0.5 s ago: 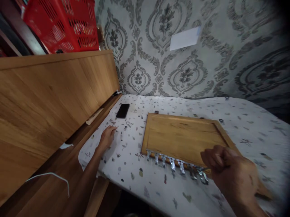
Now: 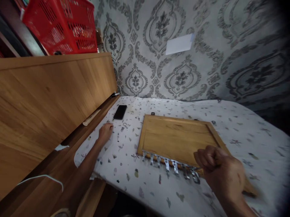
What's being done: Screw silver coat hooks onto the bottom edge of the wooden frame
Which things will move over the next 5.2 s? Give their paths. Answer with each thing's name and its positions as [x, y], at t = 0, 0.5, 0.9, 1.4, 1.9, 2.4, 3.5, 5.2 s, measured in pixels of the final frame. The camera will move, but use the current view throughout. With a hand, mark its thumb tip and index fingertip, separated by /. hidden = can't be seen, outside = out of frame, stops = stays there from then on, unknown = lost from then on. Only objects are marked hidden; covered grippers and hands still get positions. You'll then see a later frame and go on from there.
yellow-handled screwdriver: [206, 168] [216, 169] [218, 169] [219, 168] [224, 168] [222, 169] [221, 169] [223, 170]
small metal screw: hidden hidden [122, 130] [188, 161] [195, 169] [196, 170] [197, 171] hidden
left hand: [112, 127]/[114, 128] [112, 128]/[112, 129] [122, 130]/[122, 129] [186, 159]/[188, 163] [193, 168]/[196, 172] [192, 169]/[197, 173] [193, 171]/[198, 179] [193, 174]/[201, 175]
right hand: [210, 144]/[213, 166] [221, 145]/[220, 168] [225, 144]/[222, 168] [228, 147]/[223, 169] [238, 146]/[227, 169] [232, 147]/[227, 171] [231, 151]/[229, 174] [236, 150]/[226, 173]

